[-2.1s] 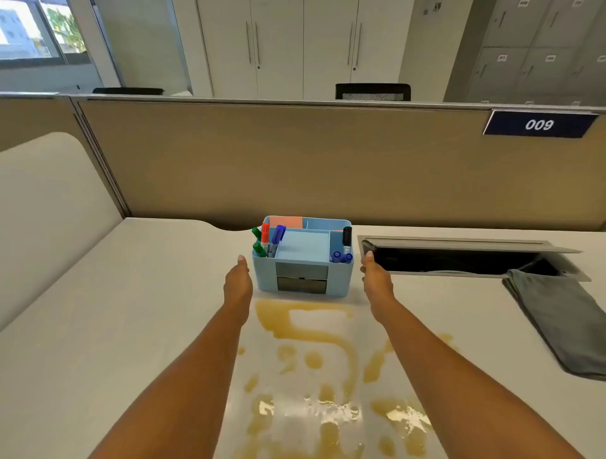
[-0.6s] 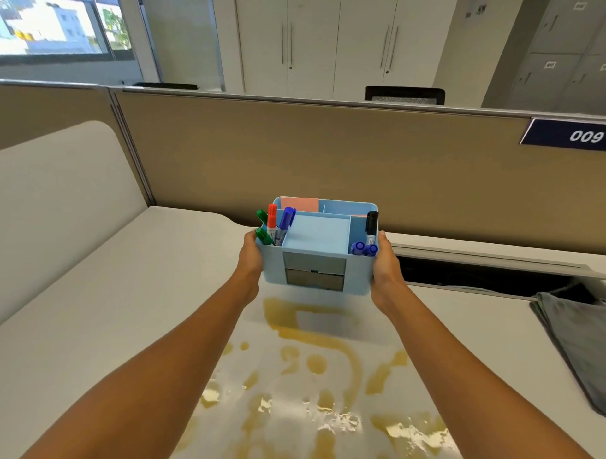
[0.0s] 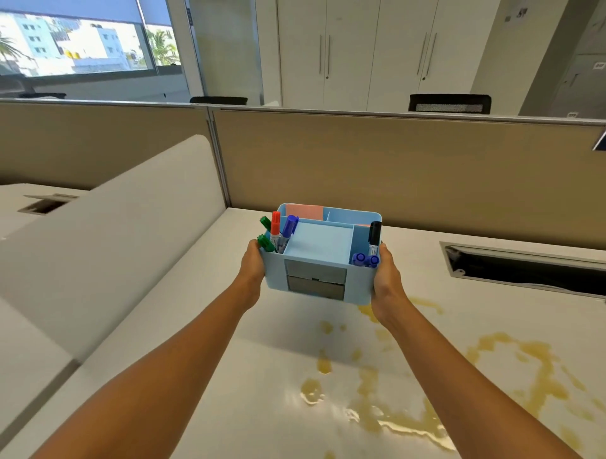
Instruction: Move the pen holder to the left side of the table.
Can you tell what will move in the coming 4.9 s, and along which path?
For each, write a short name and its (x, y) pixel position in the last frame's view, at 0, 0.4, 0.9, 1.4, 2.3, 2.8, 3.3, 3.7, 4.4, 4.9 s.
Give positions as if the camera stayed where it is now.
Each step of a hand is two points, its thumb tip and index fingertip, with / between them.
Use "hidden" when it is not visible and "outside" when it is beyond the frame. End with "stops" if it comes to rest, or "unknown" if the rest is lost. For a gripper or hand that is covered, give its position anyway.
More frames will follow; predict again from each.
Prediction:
light blue pen holder: (322, 254) (240, 265) (213, 287) (215, 286) (211, 285) (200, 285) (185, 283) (186, 284) (179, 282) (177, 279)
left hand: (254, 241)/(273, 243) (171, 252)/(189, 254) (145, 276)/(161, 279) (144, 274)/(170, 275) (210, 284)/(213, 263) (198, 283)/(202, 263) (178, 279)/(184, 261) (178, 279)/(184, 261) (177, 273)/(183, 258) (220, 301)/(253, 273)
right hand: (381, 244)/(358, 250) (292, 258)/(271, 262) (250, 277)/(247, 278) (249, 279)/(247, 280) (248, 285)/(239, 283) (234, 282)/(226, 279) (215, 280)/(215, 276) (212, 279)/(218, 275) (211, 284)/(219, 280) (244, 327)/(260, 306)

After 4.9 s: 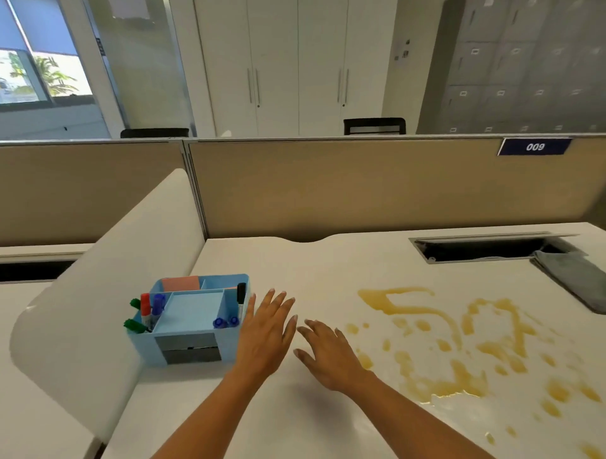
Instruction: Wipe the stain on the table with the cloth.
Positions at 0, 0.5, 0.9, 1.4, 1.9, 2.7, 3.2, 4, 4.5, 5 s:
gray cloth: (575, 279) (575, 279) (575, 279) (575, 279) (582, 285) (540, 317) (542, 323) (477, 312) (414, 305) (371, 305)
left hand: (295, 319)/(294, 291) (410, 334)/(399, 313) (518, 320)/(499, 306) (571, 304)/(547, 295) (565, 306)/(544, 300) (469, 293)/(456, 283) (473, 294)/(459, 282) (339, 293)/(338, 277) (343, 290)/(329, 288) (336, 285)/(326, 284)
right hand: (295, 345)/(298, 323) (433, 332)/(426, 315) (551, 310)/(542, 295) (594, 309)/(592, 292) outside/(594, 291) (536, 322)/(528, 324) (537, 299)/(531, 289) (462, 294)/(460, 277) (402, 289)/(395, 276) (362, 295)/(349, 287)

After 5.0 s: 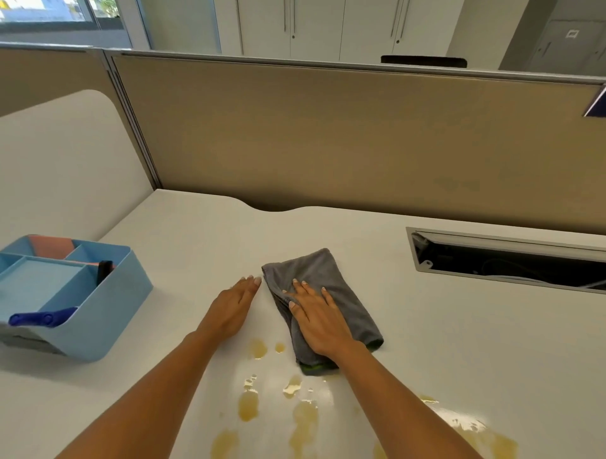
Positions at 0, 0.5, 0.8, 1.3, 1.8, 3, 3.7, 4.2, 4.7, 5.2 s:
gray cloth: (320, 309) (305, 342) (281, 365) (270, 370) (271, 369) (287, 432) (277, 450) outside outside outside
left hand: (257, 281)/(255, 274) (215, 342)/(212, 312) (202, 354)/(195, 323) (199, 351)/(195, 323) (197, 350)/(195, 323) (193, 356)/(192, 328) (191, 363)/(191, 333) (170, 397)/(178, 362) outside/(158, 424) outside/(153, 447)
right hand: (292, 300)/(285, 284) (274, 332)/(268, 309) (250, 345)/(259, 315) (251, 331)/(271, 301) (239, 331)/(262, 300) (253, 397)/(246, 356) (242, 403)/(245, 362) (180, 447)/(186, 398) outside outside

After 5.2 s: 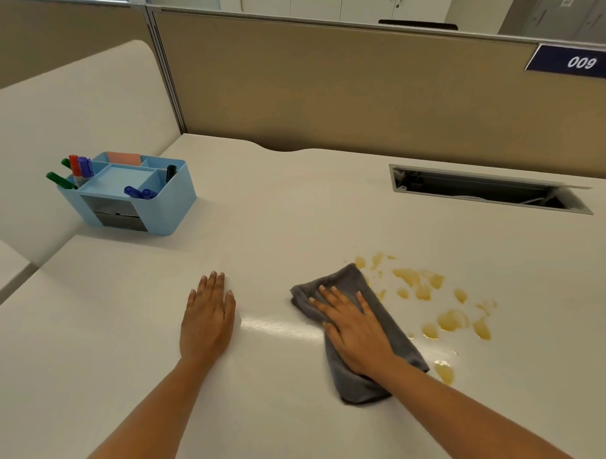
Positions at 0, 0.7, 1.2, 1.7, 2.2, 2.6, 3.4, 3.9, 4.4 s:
gray cloth: (358, 334) (363, 358) (379, 371) (355, 319) (375, 269) (415, 266) (378, 305) (406, 367) (467, 348)
left hand: (225, 292)/(218, 272) (227, 294)/(218, 273) (244, 309)/(229, 286) (254, 304)/(235, 281) (252, 303)/(233, 281) (251, 305)/(233, 282) (255, 306)/(237, 284) (251, 312)/(235, 289) (251, 311)/(234, 289)
right hand: (325, 316)/(312, 290) (323, 348)/(307, 324) (337, 364)/(315, 340) (320, 314)/(301, 296) (346, 255)/(339, 239) (395, 247)/(391, 231) (348, 287)/(339, 269) (371, 358)/(351, 331) (433, 352)/(409, 333)

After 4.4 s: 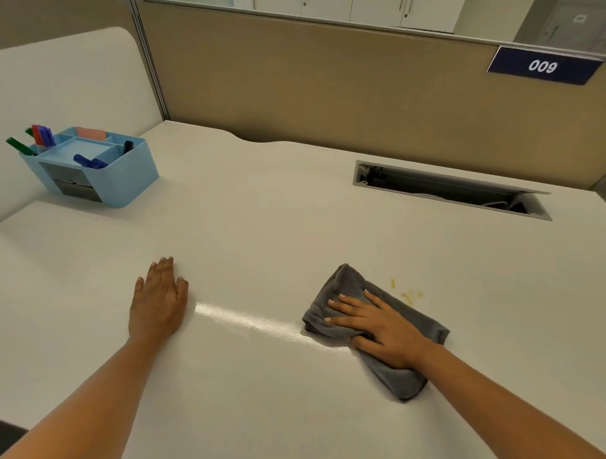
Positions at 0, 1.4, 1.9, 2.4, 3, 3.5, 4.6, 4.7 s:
gray cloth: (375, 330) (377, 313) (378, 291) (384, 292) (384, 293) (373, 279) (287, 244) (279, 246)
right hand: (344, 333)/(322, 312) (359, 298)/(399, 290) (361, 284)/(381, 259) (356, 263)/(403, 264) (351, 260)/(397, 260) (336, 250)/(373, 243) (249, 236)/(269, 213) (241, 240)/(260, 216)

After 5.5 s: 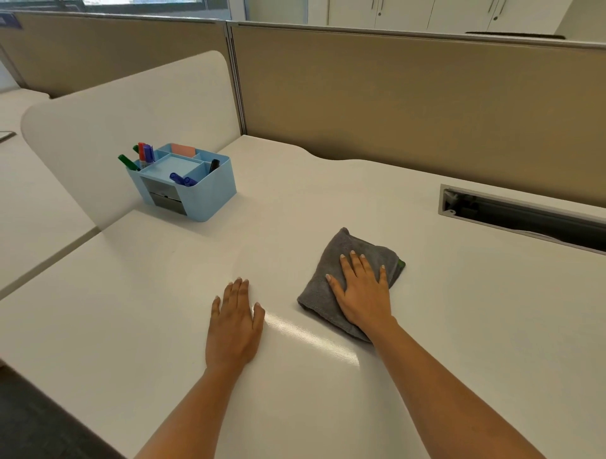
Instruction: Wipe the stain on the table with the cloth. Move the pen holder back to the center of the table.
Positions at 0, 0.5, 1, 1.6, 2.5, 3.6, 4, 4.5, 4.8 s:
light blue pen holder: (182, 181) (182, 181) (182, 181) (176, 180) (181, 182) (237, 171) (317, 163) (382, 182) (387, 190)
left hand: (254, 301)/(242, 276) (253, 298)/(242, 276) (193, 244)/(196, 239) (133, 177)/(133, 185) (147, 173)/(140, 183) (207, 159)/(201, 154) (288, 151)/(280, 143) (357, 168)/(346, 163) (364, 177)/(353, 171)
right hand: (330, 273)/(344, 251) (330, 276)/(342, 254) (290, 239)/(307, 230) (199, 173)/(221, 184) (206, 184)/(212, 185) (273, 167)/(277, 171) (364, 154)/(363, 164) (437, 174)/(432, 183) (440, 185)/(434, 192)

